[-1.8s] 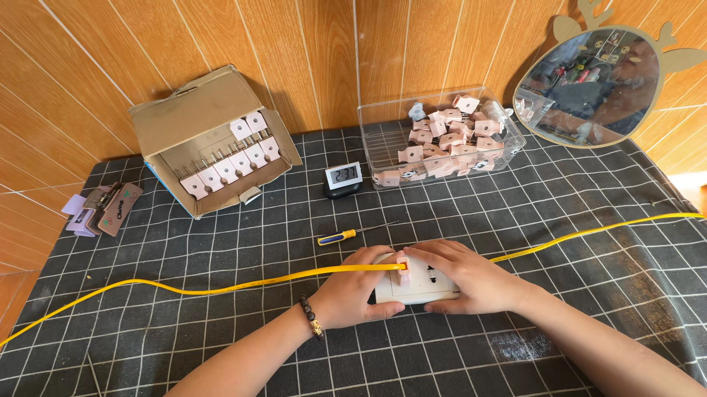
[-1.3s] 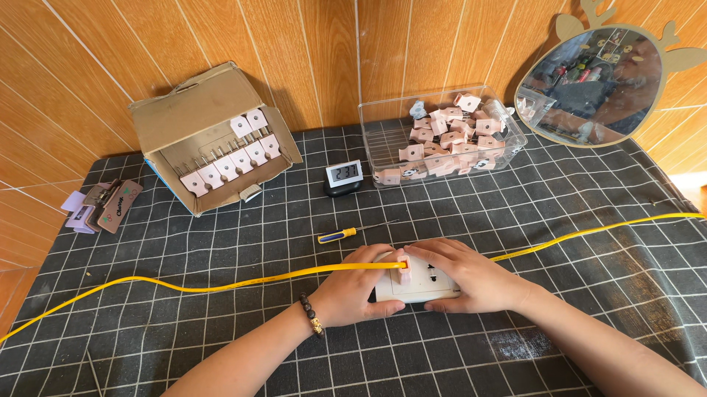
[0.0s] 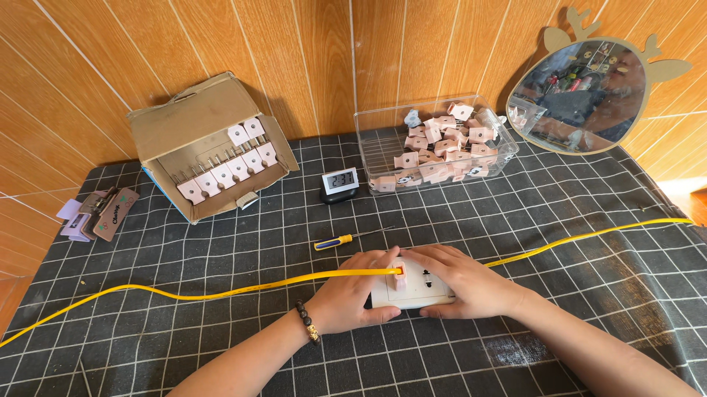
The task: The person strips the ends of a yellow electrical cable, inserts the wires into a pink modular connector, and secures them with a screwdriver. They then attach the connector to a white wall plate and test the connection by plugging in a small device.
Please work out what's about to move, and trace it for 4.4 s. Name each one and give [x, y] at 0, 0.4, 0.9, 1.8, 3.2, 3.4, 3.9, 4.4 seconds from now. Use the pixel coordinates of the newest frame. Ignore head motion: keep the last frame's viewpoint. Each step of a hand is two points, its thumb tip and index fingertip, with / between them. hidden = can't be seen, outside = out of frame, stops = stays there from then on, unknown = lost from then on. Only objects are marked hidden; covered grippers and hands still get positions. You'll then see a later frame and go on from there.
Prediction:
left hand: [397, 313]/[402, 270] [397, 313]/[402, 270] [397, 313]/[392, 246] [397, 313]/[398, 284] [397, 312]/[401, 273] [397, 313]/[398, 284] [397, 313]/[391, 244] [396, 312]/[396, 288]

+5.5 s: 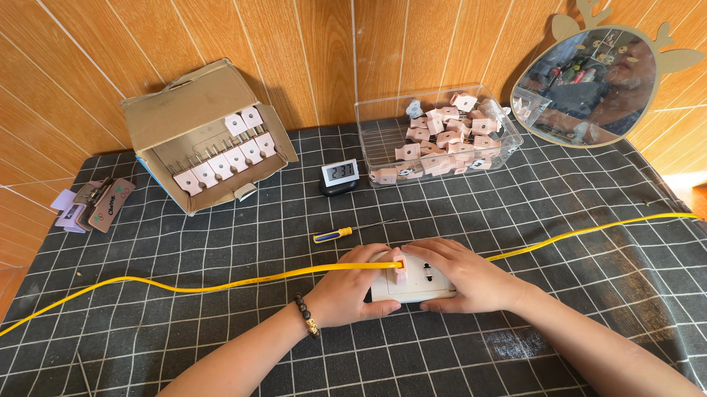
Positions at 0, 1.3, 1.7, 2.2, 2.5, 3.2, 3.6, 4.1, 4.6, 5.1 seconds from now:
pink plug with yellow cable: [399, 268] [399, 268] [399, 268] [399, 268] [399, 268] [399, 268] [399, 268] [397, 268] [406, 255] [425, 266]
left hand: [397, 306]/[397, 281] [397, 307]/[397, 280] [397, 308]/[400, 274] [396, 307]/[393, 239] [397, 307]/[402, 257] [397, 308]/[399, 278] [397, 306]/[395, 240] [397, 308]/[396, 274] [408, 256]/[408, 248] [415, 290]/[418, 251]

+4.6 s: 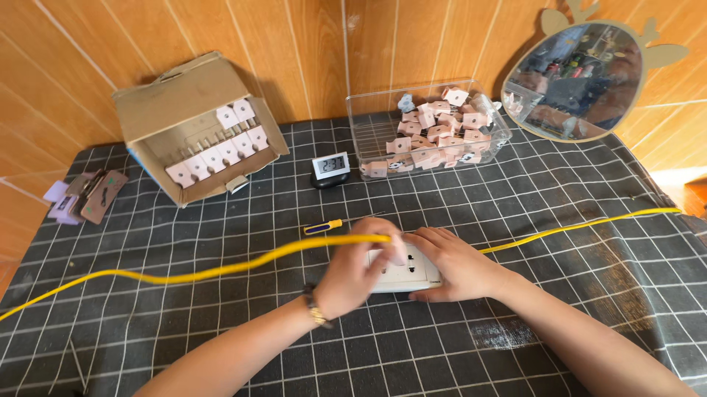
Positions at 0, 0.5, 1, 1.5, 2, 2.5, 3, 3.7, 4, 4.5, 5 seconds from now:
pink plug with yellow cable: [394, 246] [413, 256] stops
left hand: [395, 246]/[396, 238] [403, 280]/[407, 242] [386, 289]/[389, 237] [387, 289]/[385, 230] [387, 290]/[386, 242] [387, 290]/[387, 244] [387, 290]/[388, 244] [387, 291]/[383, 230] [386, 290]/[386, 234] [387, 290]/[382, 230] [387, 291]/[381, 230]

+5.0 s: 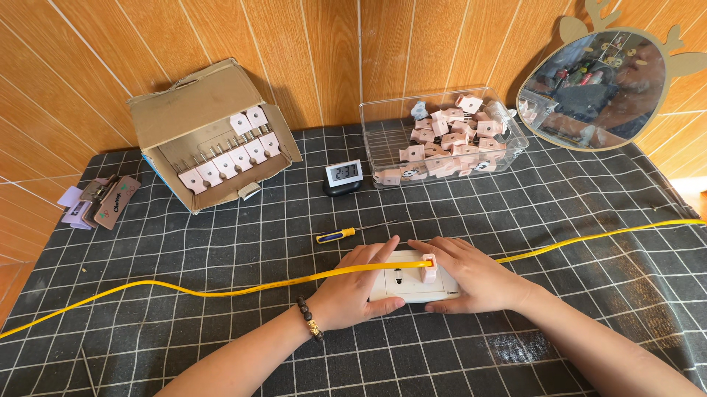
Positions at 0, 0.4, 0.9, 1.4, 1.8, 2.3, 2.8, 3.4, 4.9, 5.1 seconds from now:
left hand: [401, 302]/[396, 239] [402, 301]/[396, 238] [402, 301]/[402, 246] [402, 301]/[401, 253] [402, 302]/[401, 253] [401, 302]/[402, 253] [402, 302]/[402, 254] [402, 301]/[403, 247] [402, 302]/[396, 238] [401, 302]/[402, 253]

